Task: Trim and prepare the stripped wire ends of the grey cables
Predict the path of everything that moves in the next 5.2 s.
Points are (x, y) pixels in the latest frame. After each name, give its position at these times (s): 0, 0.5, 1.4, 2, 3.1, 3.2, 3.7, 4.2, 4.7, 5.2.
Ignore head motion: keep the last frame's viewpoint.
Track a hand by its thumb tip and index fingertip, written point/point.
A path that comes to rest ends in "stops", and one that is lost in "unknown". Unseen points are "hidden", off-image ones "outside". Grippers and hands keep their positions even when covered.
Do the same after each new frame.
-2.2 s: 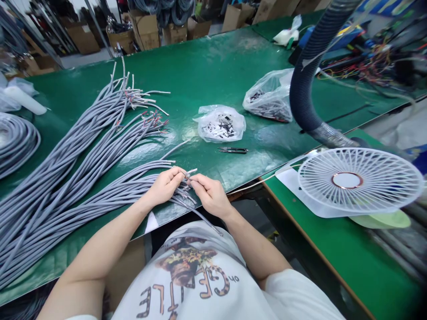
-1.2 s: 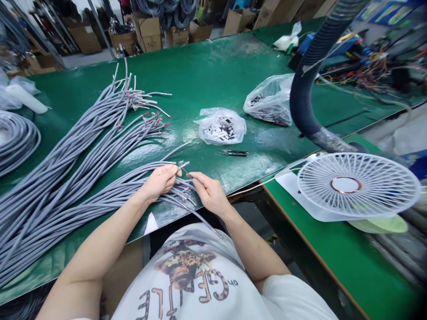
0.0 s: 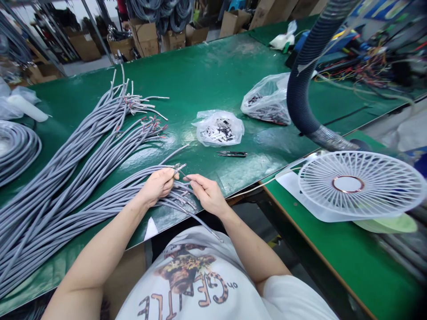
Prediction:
thin black pick tool: (185, 175) (184, 176) hidden hidden (203, 186) (203, 185) (201, 185) stops
grey cable with stripped end: (175, 172) (175, 172) (180, 179) (176, 176) (187, 184) (188, 184) (189, 185) (185, 179) (187, 185) (187, 185)
left hand: (177, 168)/(177, 178) (177, 168)/(177, 178) (180, 177)/(181, 188) (178, 171)/(182, 182) (187, 187)/(190, 187) (187, 187)/(190, 186) (188, 190)/(191, 187) (183, 182)/(187, 183) (185, 186)/(186, 190) (185, 187)/(187, 192)
right hand: (191, 183)/(182, 180) (191, 182)/(182, 181) (189, 183)/(183, 188) (194, 201)/(181, 201) (209, 190)/(202, 190) (209, 190)/(203, 190) (203, 189)/(199, 192) (206, 191)/(198, 190) stops

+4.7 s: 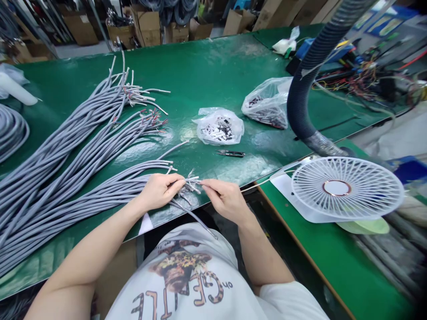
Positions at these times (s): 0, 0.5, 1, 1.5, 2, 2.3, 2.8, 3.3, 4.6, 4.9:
grey cable with stripped end: (185, 180) (185, 181) (187, 182) (187, 181) (187, 181) (186, 181) (186, 182) (187, 181) (181, 174) (175, 169)
left hand: (184, 182)/(184, 186) (184, 183)/(185, 188) (184, 184)/(189, 185) (184, 183)/(189, 183) (184, 184)/(188, 182) (183, 184)/(189, 185) (183, 184)/(185, 183) (183, 183)/(189, 182) (178, 176)/(187, 166) (171, 170)/(174, 149)
right hand: (205, 187)/(197, 186) (205, 188)/(196, 187) (200, 188)/(195, 191) (202, 186)/(197, 189) (202, 187)/(197, 189) (200, 187)/(197, 192) (198, 187)/(196, 192) (198, 187)/(195, 191) (186, 179)/(182, 183) (182, 175)/(178, 175)

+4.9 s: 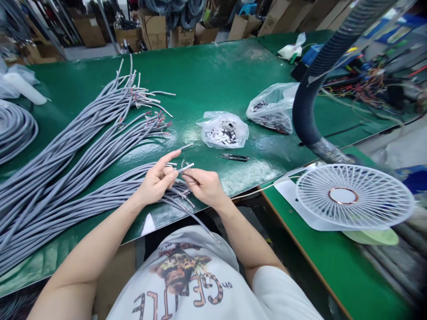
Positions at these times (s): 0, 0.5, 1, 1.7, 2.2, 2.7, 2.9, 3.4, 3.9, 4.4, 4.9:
thin black pick tool: hidden hidden hidden (207, 172) (206, 171) (186, 177) (183, 171) (193, 170) (206, 161) (209, 167) (209, 167)
grey cable with stripped end: (179, 172) (172, 176) (175, 171) (176, 171) (176, 169) (176, 168) (174, 167) (174, 166) (176, 169) (193, 176) (187, 175)
left hand: (176, 172)/(179, 151) (181, 182)/(183, 155) (177, 175)/(179, 167) (176, 174)/(177, 156) (175, 170)/(176, 154) (176, 171)/(181, 158) (176, 171)/(180, 156) (172, 167)/(178, 151) (175, 172)/(184, 162) (196, 176)/(194, 179) (192, 174)/(189, 180)
right hand: (187, 177)/(182, 177) (187, 187)/(181, 180) (180, 176)/(176, 182) (181, 173)/(178, 172) (182, 176)/(180, 162) (182, 171)/(177, 177) (180, 167)/(178, 175) (179, 172)/(177, 164) (207, 163)/(200, 163) (229, 160)/(226, 155) (231, 161)/(228, 158)

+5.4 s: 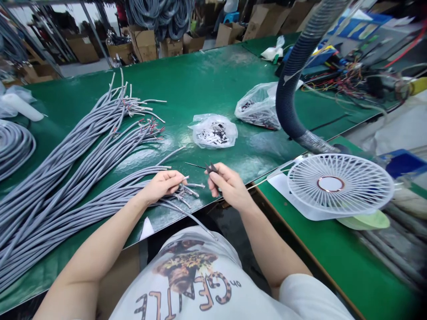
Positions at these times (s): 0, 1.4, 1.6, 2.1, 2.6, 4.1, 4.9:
black thread snips: (213, 174) (198, 188) (197, 187) (222, 169) hidden (199, 168) (193, 168)
left hand: (184, 176)/(185, 185) (188, 182)/(187, 187) (188, 180)/(186, 186) (188, 181)/(184, 188) (190, 185)/(184, 192) (183, 181)/(184, 180) (179, 187)/(176, 181)
right hand: (210, 173)/(208, 175) (195, 187)/(192, 191) (193, 185)/(191, 189) (215, 166)/(213, 166) (198, 185)/(195, 187) (186, 176)/(188, 178) (181, 173)/(184, 174)

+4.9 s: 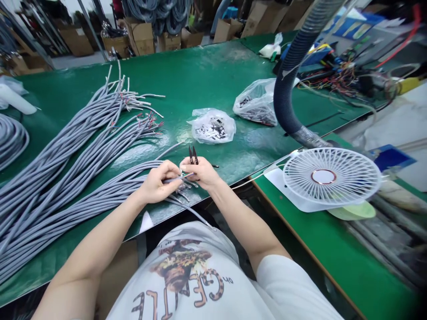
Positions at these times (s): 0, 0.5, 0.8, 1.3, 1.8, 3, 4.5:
black thread snips: (194, 159) (203, 165) (205, 163) (200, 186) (203, 175) (198, 213) (184, 227)
grey cable with stripped end: (181, 176) (175, 170) (179, 178) (184, 194) (190, 188) (184, 210) (179, 221)
left hand: (180, 180)/(176, 174) (177, 173)/(170, 169) (179, 182)/(174, 181) (184, 196)/(178, 210) (190, 195)/(188, 191) (184, 209)/(180, 214) (180, 218)/(176, 224)
right hand: (181, 167)/(184, 168) (186, 172)/(180, 157) (193, 170)/(182, 174) (190, 190)/(194, 196) (192, 187)/(198, 190) (194, 217)/(191, 214) (189, 231)/(179, 232)

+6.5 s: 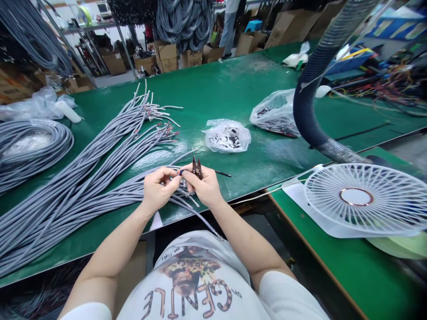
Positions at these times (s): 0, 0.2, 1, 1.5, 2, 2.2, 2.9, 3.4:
black thread snips: (197, 170) (196, 168) (195, 167) (193, 170) (193, 174) (190, 167) (194, 186) (189, 189)
grey cable with stripped end: (180, 173) (180, 173) (178, 171) (178, 178) (177, 177) (178, 179) (178, 185) (178, 189)
left hand: (179, 176)/(177, 178) (180, 177)/(175, 174) (175, 173)/(172, 175) (177, 180)/(175, 187) (179, 184)/(178, 169) (178, 185)/(179, 169) (179, 189)/(183, 184) (177, 191)/(184, 183)
right hand: (182, 171)/(178, 173) (182, 170)/(179, 173) (183, 168)/(182, 172) (180, 172)/(179, 178) (180, 175)/(180, 179) (178, 173)/(180, 175) (190, 188)/(185, 187) (186, 193)/(183, 190)

